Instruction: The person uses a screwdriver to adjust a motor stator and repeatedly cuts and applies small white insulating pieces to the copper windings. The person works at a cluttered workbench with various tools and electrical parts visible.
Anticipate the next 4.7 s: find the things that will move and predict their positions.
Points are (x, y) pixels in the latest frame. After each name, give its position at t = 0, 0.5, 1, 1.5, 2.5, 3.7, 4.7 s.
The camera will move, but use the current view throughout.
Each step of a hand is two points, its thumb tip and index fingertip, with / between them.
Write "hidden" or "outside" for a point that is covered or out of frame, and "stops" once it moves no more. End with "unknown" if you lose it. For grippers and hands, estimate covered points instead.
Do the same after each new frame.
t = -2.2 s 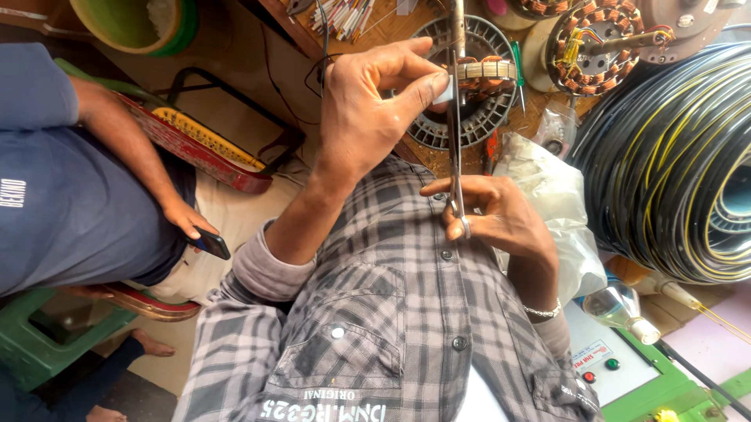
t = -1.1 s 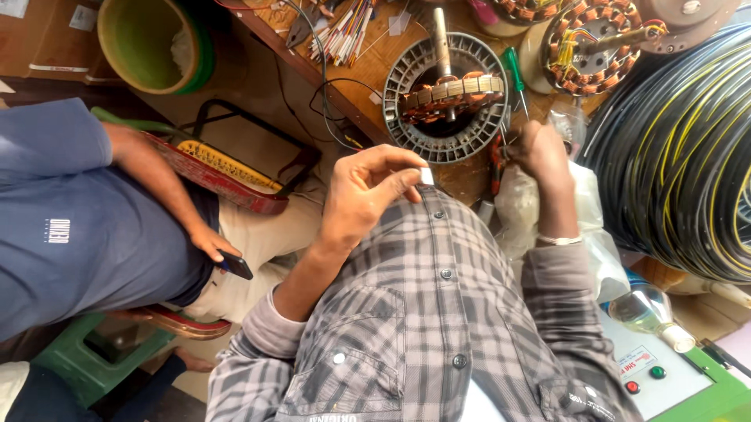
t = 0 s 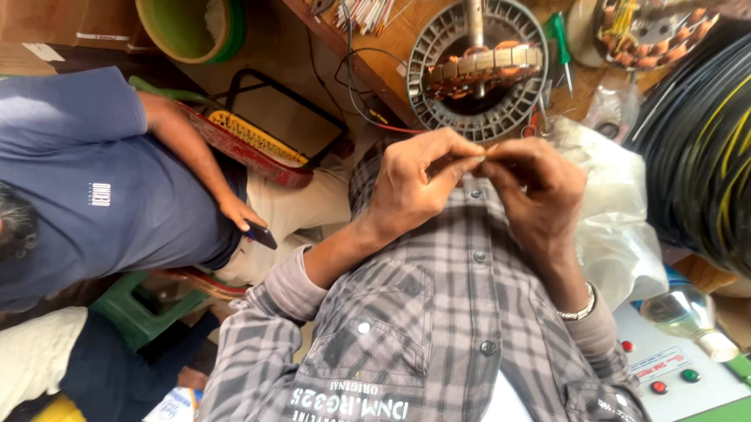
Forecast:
small white insulating piece: (485, 152) (488, 171) (470, 183) (467, 171) (466, 169) (480, 155) (513, 173)
left hand: (472, 159)/(474, 149) (473, 175)/(484, 166) (458, 184)/(469, 175) (457, 174)/(463, 168) (463, 188)/(455, 186) (471, 161)/(473, 150) (503, 180)/(515, 163)
right hand: (484, 163)/(493, 152) (479, 187)/(487, 181) (469, 199)/(468, 193) (470, 184)/(473, 179) (476, 164)/(474, 152) (632, 310)/(679, 292) (531, 232)/(525, 231)

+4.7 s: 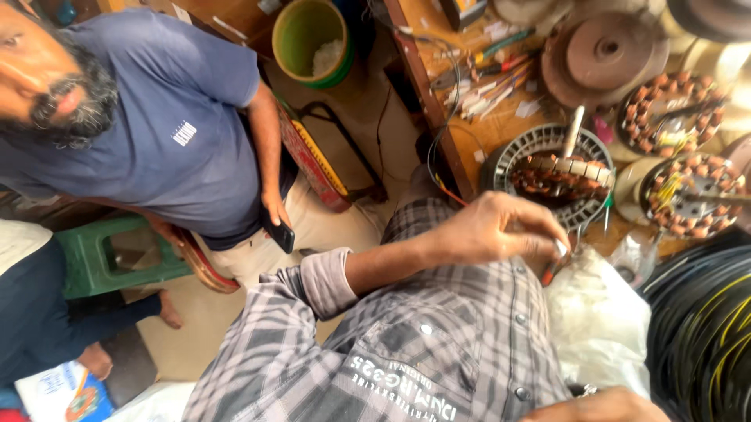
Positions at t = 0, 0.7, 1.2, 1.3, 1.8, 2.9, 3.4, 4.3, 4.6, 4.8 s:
small white insulating piece: (561, 249) (562, 235) (550, 248) (548, 248) (546, 273) (542, 263) (550, 288) (599, 194) (571, 186) (570, 178)
copper-wound stator with shaft: (562, 175) (562, 175) (562, 175) (562, 175) (562, 175) (562, 175) (562, 175) (572, 175) (542, 175) (540, 166)
left hand: (552, 249)/(564, 242) (558, 253)/(570, 224) (542, 253)/(538, 242) (539, 252)/(534, 242) (540, 271)/(547, 263) (540, 270)/(540, 261) (553, 297)/(559, 282) (544, 216)/(589, 177) (550, 194)/(587, 161) (550, 183)/(579, 157)
right hand: (580, 285)/(584, 277) (554, 256)/(573, 237) (549, 257)/(565, 243) (548, 256)/(565, 244) (548, 267)/(559, 273) (544, 265)/(553, 263) (541, 287)/(549, 284) (605, 187)/(615, 190) (581, 189)/(588, 187) (582, 184)/(585, 180)

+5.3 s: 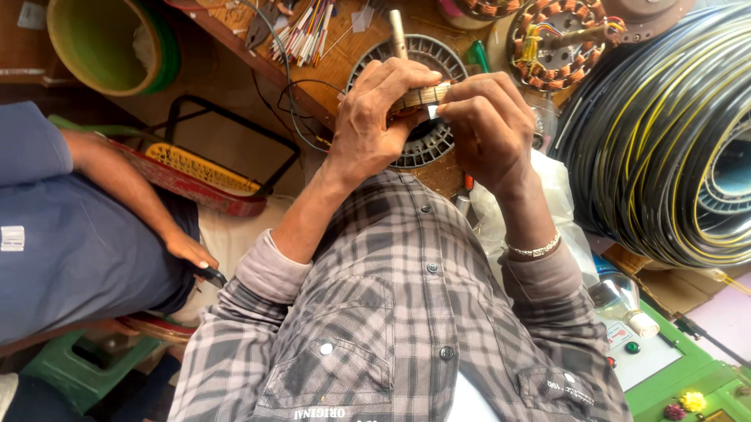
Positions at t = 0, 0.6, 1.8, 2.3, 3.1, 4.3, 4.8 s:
small white insulating piece: (433, 111) (423, 108) hidden (417, 111) (411, 113) hidden hidden
left hand: (417, 112)/(436, 78) (411, 118)/(419, 62) (419, 121)/(426, 80) (421, 119)/(409, 69) (417, 115)/(402, 87) (413, 109)/(416, 78) (422, 126)/(408, 79)
right hand: (450, 104)/(449, 109) (435, 109)/(439, 110) (427, 112)/(421, 112) (417, 116)/(432, 74) (411, 113)/(418, 78) (493, 125)/(478, 109) (493, 146)/(480, 138)

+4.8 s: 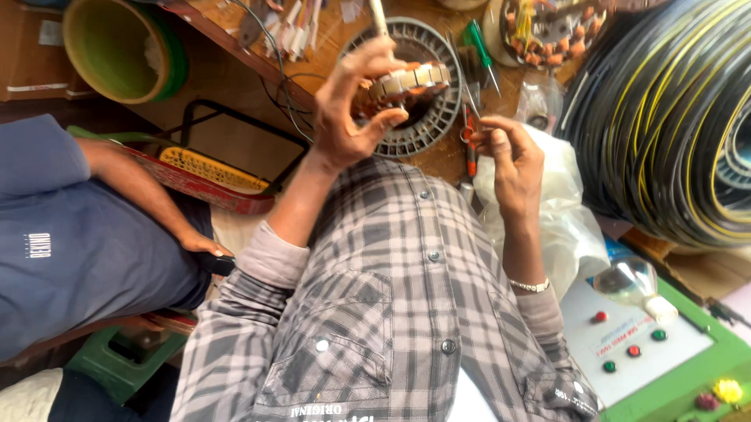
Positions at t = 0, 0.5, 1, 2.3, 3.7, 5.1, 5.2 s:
copper-wound stator with shaft: (399, 84) (390, 70) (391, 81) (395, 90) (393, 88) (400, 121) (400, 120)
green-handled screwdriver: (482, 53) (482, 53) (462, 40) (456, 108) (448, 77) (449, 111) (447, 103)
left hand: (408, 105)/(389, 55) (395, 88)/(382, 37) (396, 98)/(387, 44) (406, 100)/(391, 59) (401, 101)/(387, 62) (402, 140)/(387, 104) (403, 140)/(386, 109)
right hand: (493, 120)/(480, 112) (481, 59)/(485, 75) (482, 61)/(480, 21) (436, 112)/(443, 93) (441, 92)/(439, 66) (426, 116)/(428, 92) (424, 112)/(425, 87)

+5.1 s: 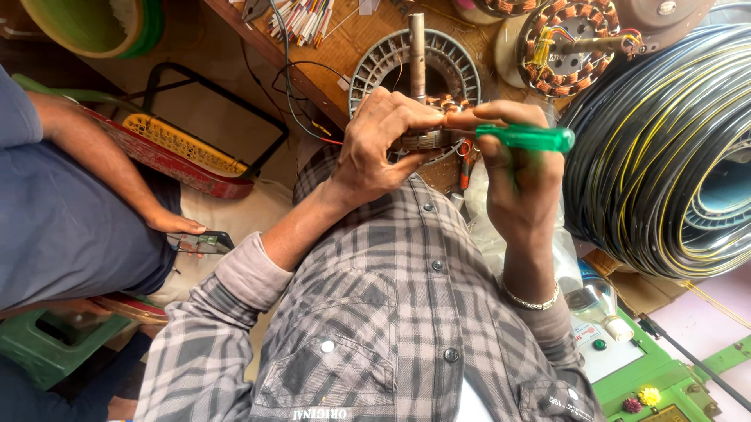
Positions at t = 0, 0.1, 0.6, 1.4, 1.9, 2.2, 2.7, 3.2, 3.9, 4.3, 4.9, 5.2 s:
metal scissors: (476, 148) (476, 148) (476, 148) (476, 148) (476, 148) (476, 148) (476, 148) (476, 148) (476, 148) (494, 130) (496, 148) (554, 185)
copper-wound stator with shaft: (420, 131) (422, 131) (422, 132) (431, 111) (443, 89) (452, 90) (455, 90) (435, 108) stops
green-handled screwdriver: (510, 136) (512, 128) (527, 128) (566, 130) (544, 118) (546, 131) (588, 119) (490, 146) (497, 58) stops
left hand: (438, 153)/(435, 117) (439, 153)/(434, 121) (440, 152)/(435, 121) (426, 133)/(420, 90) (455, 105)/(459, 53) (465, 109)/(472, 60) (459, 94)/(479, 56) (305, 108)/(303, 102) (319, 108)/(342, 89) (326, 115)/(338, 111) (296, 64)/(301, 56) (288, 58)/(290, 58)
right hand: (485, 137)/(485, 113) (486, 133)/(484, 107) (510, 130)/(508, 111) (571, 134)/(556, 119) (566, 122)/(546, 118) (558, 138)/(544, 130) (605, 135)/(584, 121) (486, 148)/(500, 141) (507, 156)/(502, 147) (485, 145)/(502, 124) (495, 179)/(496, 159) (504, 237)/(511, 202)

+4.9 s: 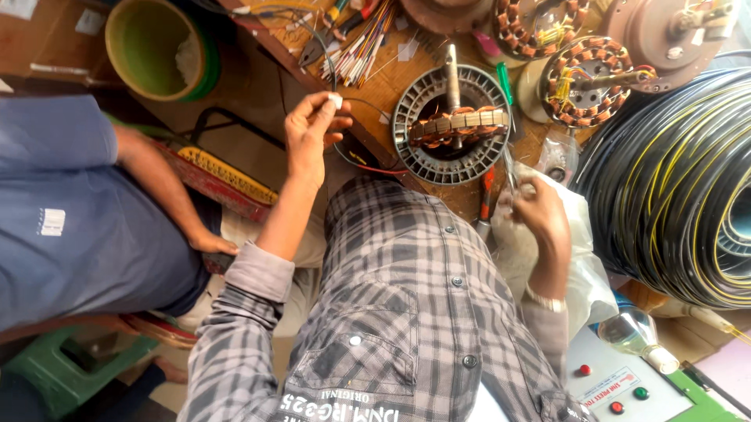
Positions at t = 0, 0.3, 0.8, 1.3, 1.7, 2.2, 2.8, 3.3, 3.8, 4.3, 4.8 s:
metal scissors: (510, 171) (566, 196) (490, 189) (475, 182) (470, 181) (521, 180) (508, 157) stops
small white insulating piece: (336, 101) (335, 85) (487, 147) (474, 146) (468, 141) (483, 174) (478, 216) (482, 219) (469, 217) (473, 207) (474, 199)
left hand: (331, 101)/(335, 95) (332, 87)/(333, 88) (480, 143)/(484, 130) (473, 141)/(474, 129) (469, 128)/(471, 122) (468, 172)/(479, 152) (464, 216)/(465, 203) (473, 220)/(476, 210) (455, 215)/(462, 211) (466, 208)/(467, 198) (469, 208)/(472, 192)
right hand: (512, 200)/(511, 182) (523, 248)/(528, 216) (472, 271)/(455, 219) (459, 265)/(442, 219) (453, 255)/(440, 221) (520, 201)/(528, 184) (481, 212)/(490, 198) (483, 217)/(492, 217) (479, 220)/(481, 216) (475, 207)/(483, 197) (480, 202)/(482, 201)

